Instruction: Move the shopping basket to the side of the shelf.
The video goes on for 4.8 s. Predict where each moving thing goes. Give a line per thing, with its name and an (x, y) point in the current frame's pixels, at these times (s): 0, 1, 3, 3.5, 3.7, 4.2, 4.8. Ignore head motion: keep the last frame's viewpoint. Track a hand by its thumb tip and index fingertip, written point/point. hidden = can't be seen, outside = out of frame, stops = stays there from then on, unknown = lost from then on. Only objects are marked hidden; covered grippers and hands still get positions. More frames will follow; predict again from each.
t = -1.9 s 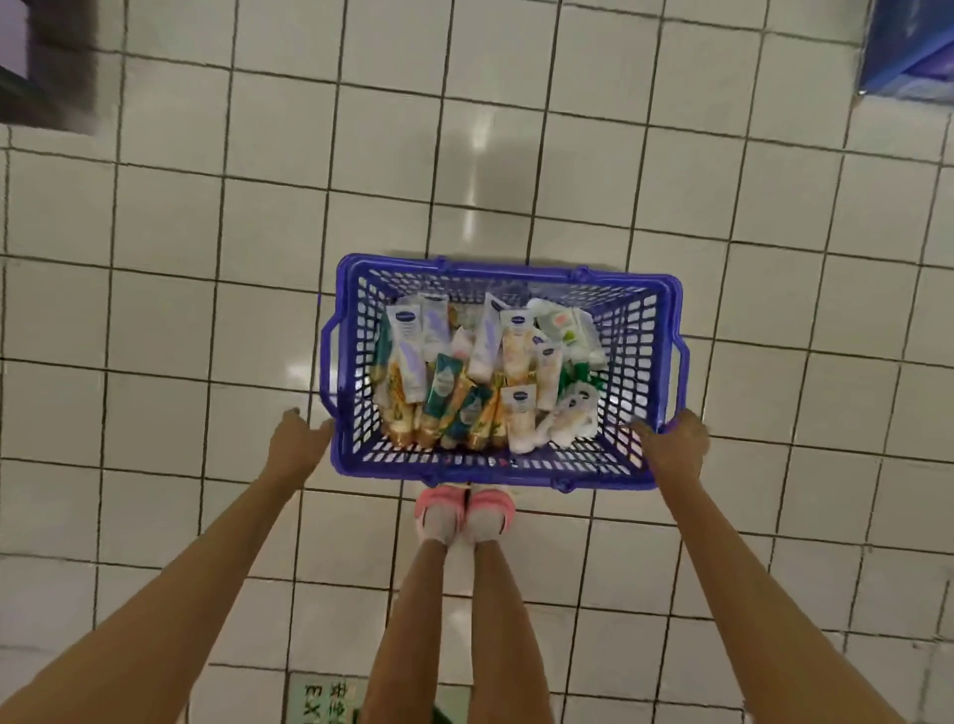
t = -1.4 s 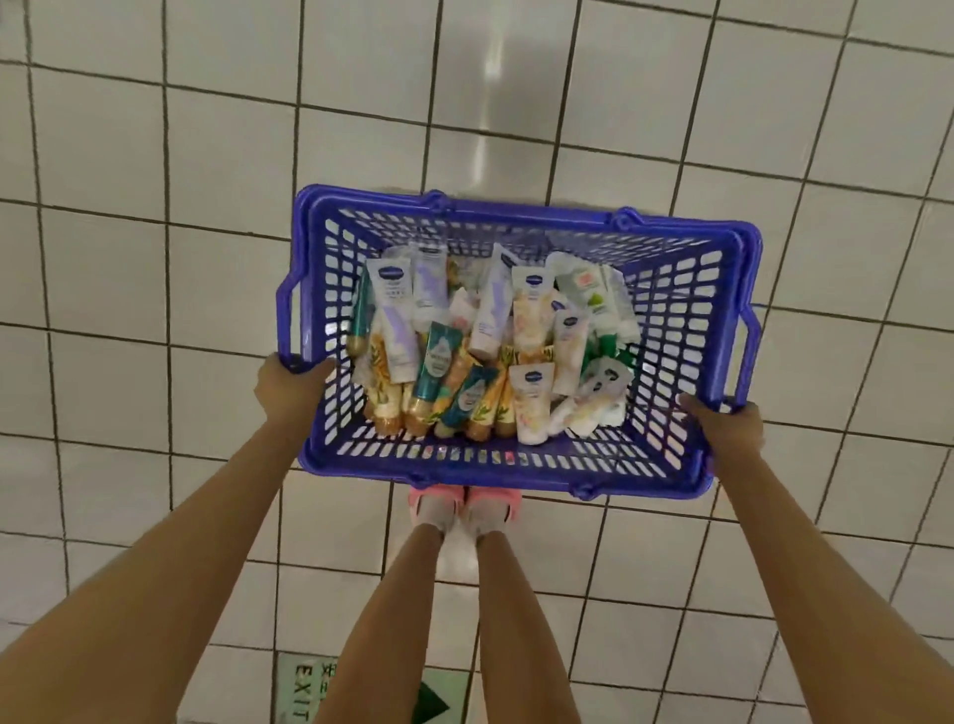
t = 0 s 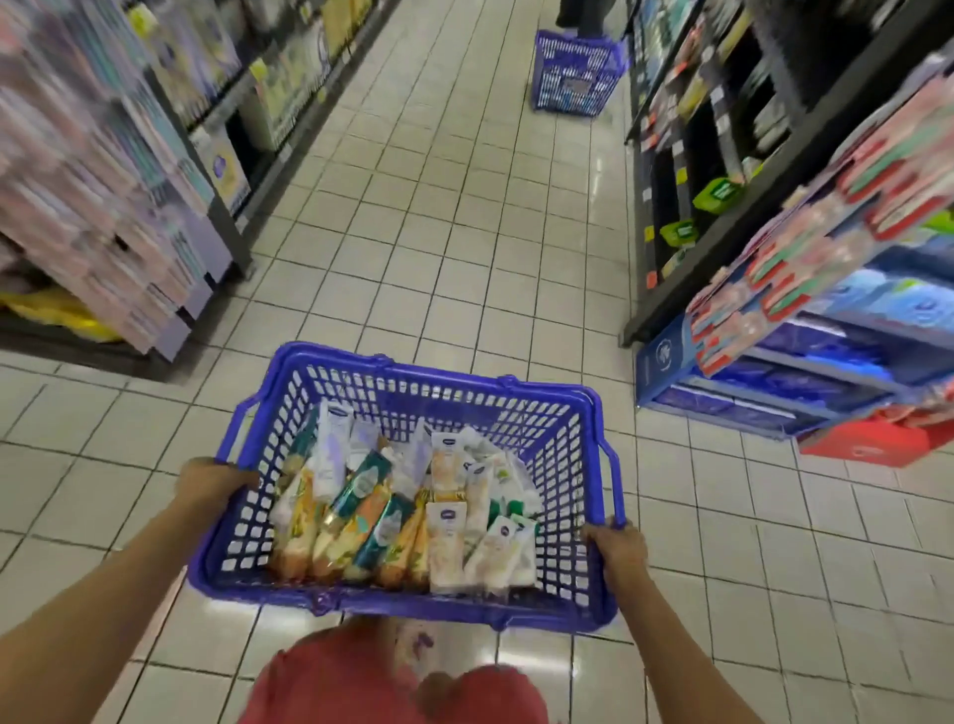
blue shopping basket of assorted hand creams: (410, 485) (425, 273) (550, 45) (578, 41) (576, 57) (568, 84) (558, 96)
left hand: (267, 481)/(247, 491) (314, 288)/(303, 275) unknown
right hand: (579, 537)/(595, 537) (537, 281)/(547, 272) (613, 49)/(618, 48) (635, 51)/(640, 44) (630, 68)/(633, 63) (616, 93)/(622, 86) (603, 98)/(607, 106)

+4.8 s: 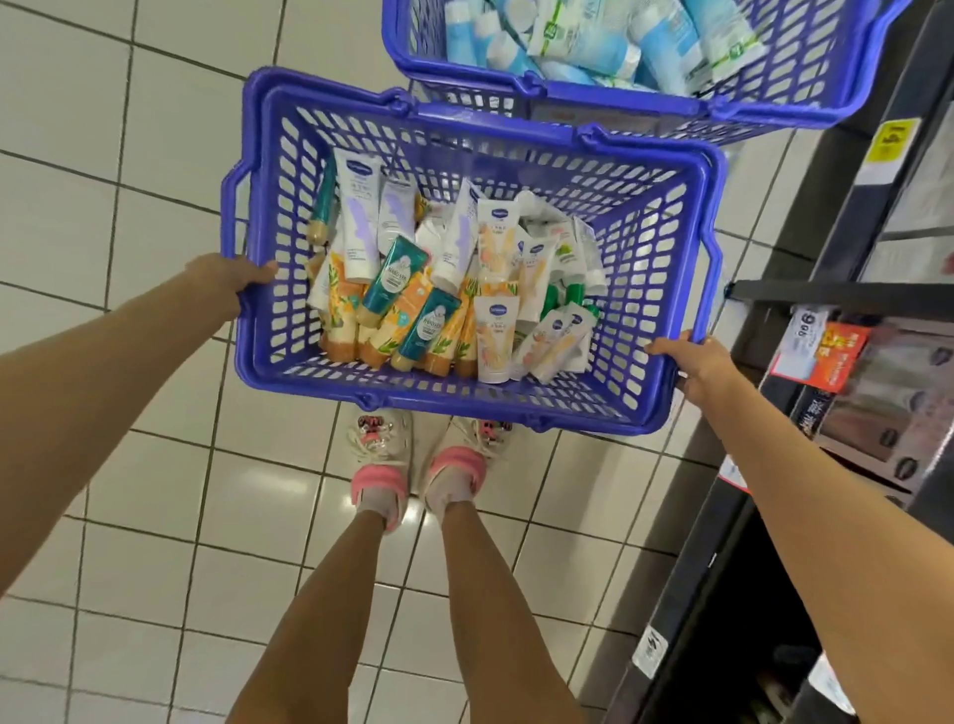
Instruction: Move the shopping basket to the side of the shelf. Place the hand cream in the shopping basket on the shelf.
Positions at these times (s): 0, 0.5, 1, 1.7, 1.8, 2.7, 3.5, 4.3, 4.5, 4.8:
blue shopping basket of assorted hand creams: (470, 257) (450, 225) (441, 229) stops
white and peach Vaseline tube: (495, 337) (495, 337) (495, 337) (489, 305) (491, 306) (482, 307) (795, 319) (837, 356) (850, 361) outside
white and peach Vaseline tube: (538, 343) (538, 343) (538, 343) (532, 317) (531, 314) (536, 310) (845, 400) (831, 409) (836, 459) outside
left hand: (278, 261)/(250, 266) (262, 234)/(235, 234) (427, 322)/(420, 301) (490, 329)/(468, 323) (470, 329)/(458, 321) (487, 329)/(478, 313) (760, 343)/(765, 338) (805, 372)/(843, 362) (822, 379)/(868, 376) (942, 414)/outside
right hand: (645, 338)/(665, 335) (632, 314)/(655, 312) (606, 321)/(620, 319) (514, 339)/(529, 334) (517, 333)/(534, 332) (511, 315)/(532, 314) (767, 379)/(777, 360) (792, 375)/(828, 363) (804, 421)/(834, 413) outside

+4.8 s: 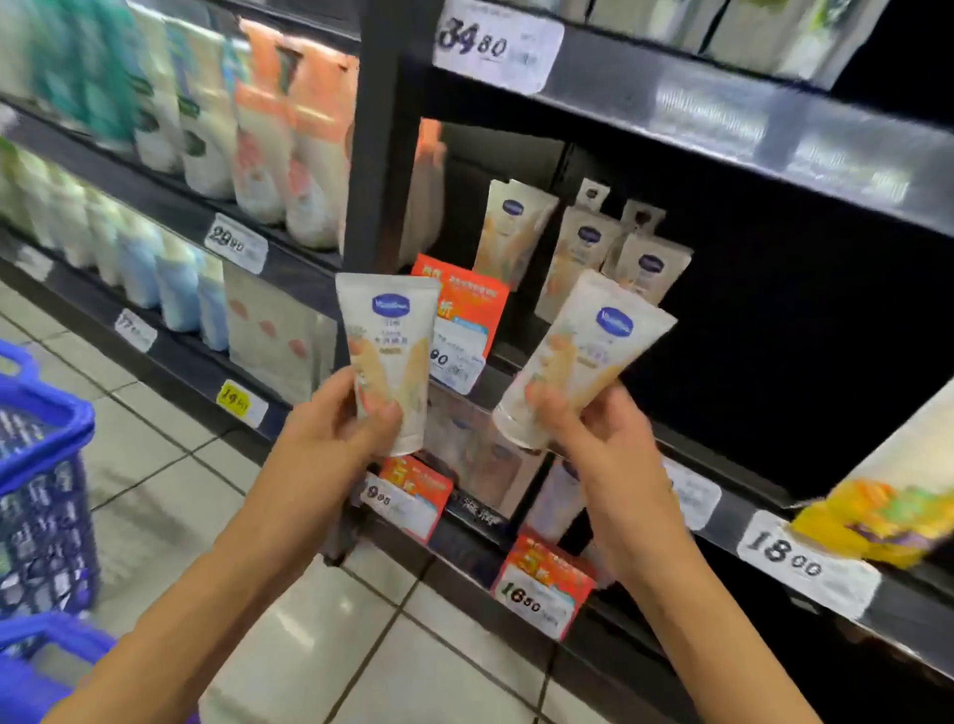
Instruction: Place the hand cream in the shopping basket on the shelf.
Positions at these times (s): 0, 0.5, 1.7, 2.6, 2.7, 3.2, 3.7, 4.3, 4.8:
white and peach Vaseline tube: (388, 358) (397, 319) (512, 276) (563, 273) (568, 275) hidden hidden hidden hidden
white and peach Vaseline tube: (581, 358) (549, 282) (628, 251) (628, 251) (628, 251) hidden hidden hidden hidden
left hand: (402, 400)/(416, 375) (422, 356)/(428, 323) (513, 311)/(516, 291) (478, 332)/(485, 305) (457, 346)/(467, 317) outside unknown
right hand: (541, 393)/(544, 351) (518, 328)/(531, 300) (514, 324)/(508, 301) (544, 317)/(560, 301) (575, 305)/(586, 290) outside outside outside outside

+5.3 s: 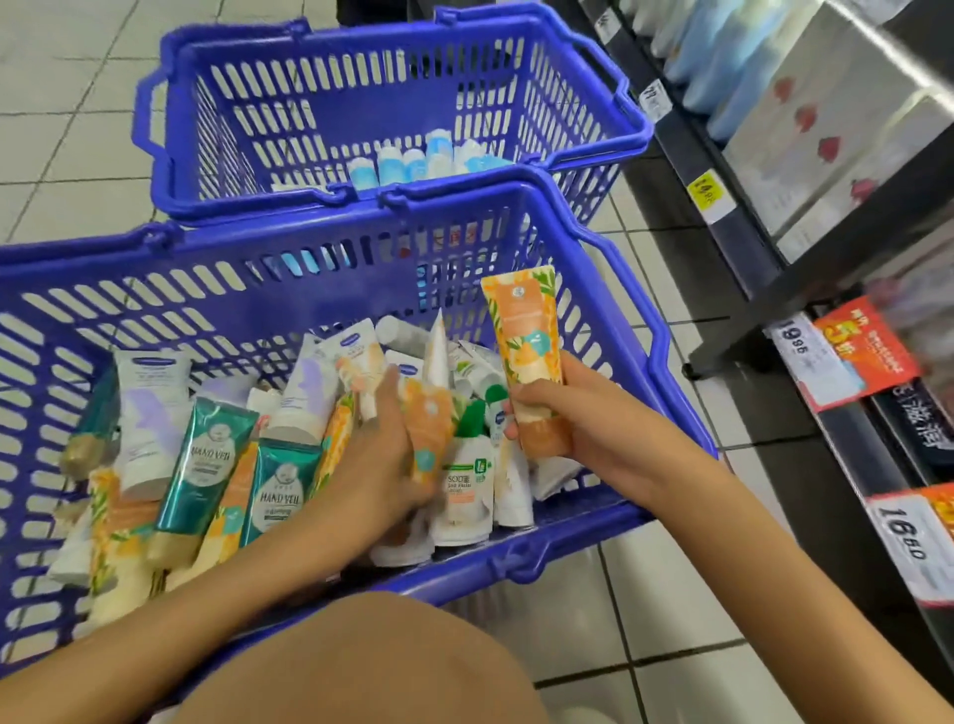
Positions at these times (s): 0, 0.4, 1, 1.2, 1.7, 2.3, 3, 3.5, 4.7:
orange floral hand cream tube: (529, 358) (758, 304) outside outside outside outside outside outside outside
orange floral hand cream tube: (425, 440) (602, 307) outside outside outside outside outside outside outside
left hand: (448, 465)/(402, 363) (669, 340)/(646, 311) outside outside outside outside outside outside (169, 486)/(189, 464)
right hand: (501, 385)/(497, 360) (695, 329)/(696, 316) outside outside outside outside outside outside (329, 477)/(348, 494)

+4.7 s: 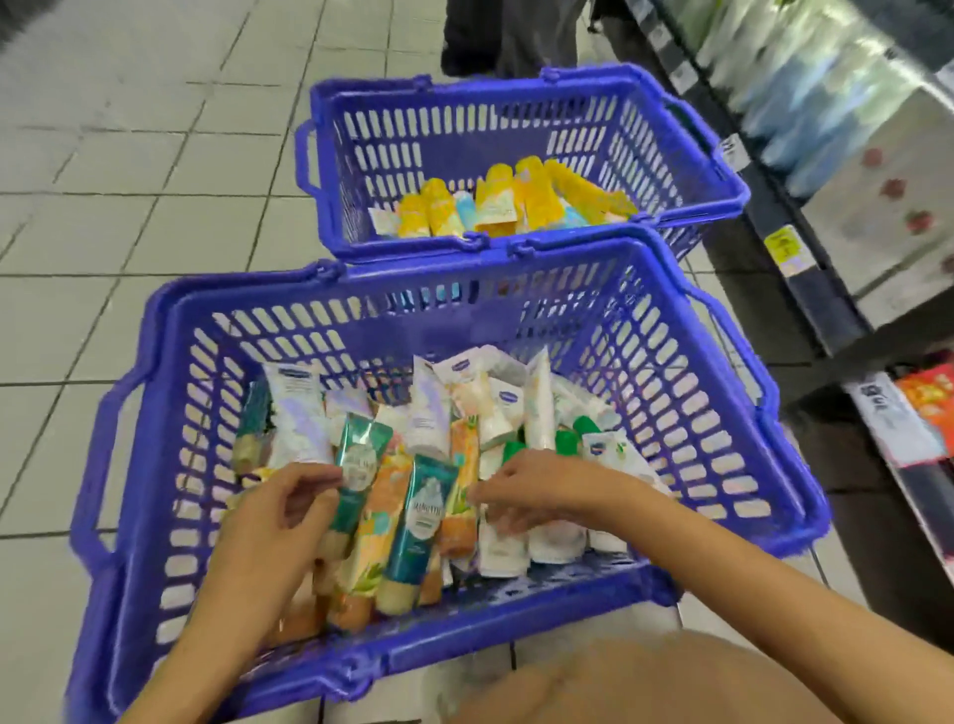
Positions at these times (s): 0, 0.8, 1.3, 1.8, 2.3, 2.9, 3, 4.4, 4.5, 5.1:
orange floral hand cream tube: (461, 488) (522, 441) (885, 445) outside hidden outside outside outside stops
orange floral hand cream tube: (373, 537) (428, 508) (742, 427) outside outside outside outside outside outside hidden
left hand: (331, 490)/(350, 473) (438, 548)/(396, 519) (745, 473)/(766, 457) outside outside outside outside outside outside outside
right hand: (459, 494)/(477, 510) (509, 447)/(499, 435) (879, 473)/(822, 456) outside outside outside outside outside outside outside

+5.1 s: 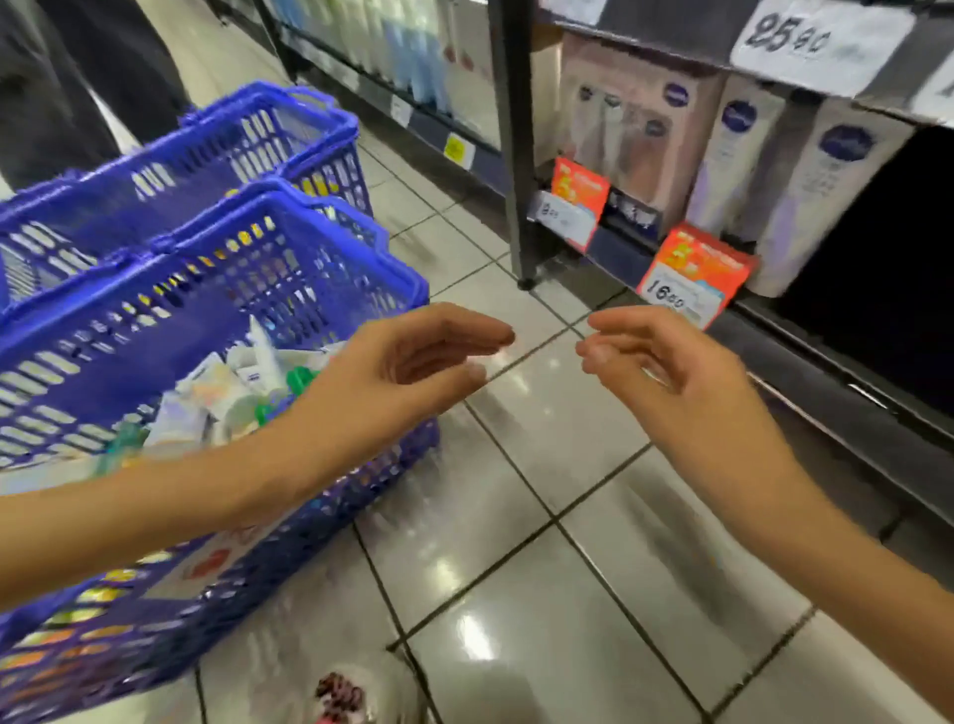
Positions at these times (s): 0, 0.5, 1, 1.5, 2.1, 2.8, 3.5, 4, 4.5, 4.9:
orange floral hand cream tube: hidden (13, 477) (97, 516) (49, 507) (99, 292) outside outside outside outside outside
orange floral hand cream tube: hidden outside outside (10, 610) outside outside outside outside outside outside
left hand: (493, 372)/(522, 340) outside outside/(12, 625) (74, 598)/(41, 604) (52, 330)/(114, 308) outside outside outside outside outside
right hand: (584, 351)/(575, 327) (156, 350)/(124, 334) (145, 533)/(135, 486) (91, 523)/(97, 504) (193, 321)/(194, 328) outside outside outside outside outside

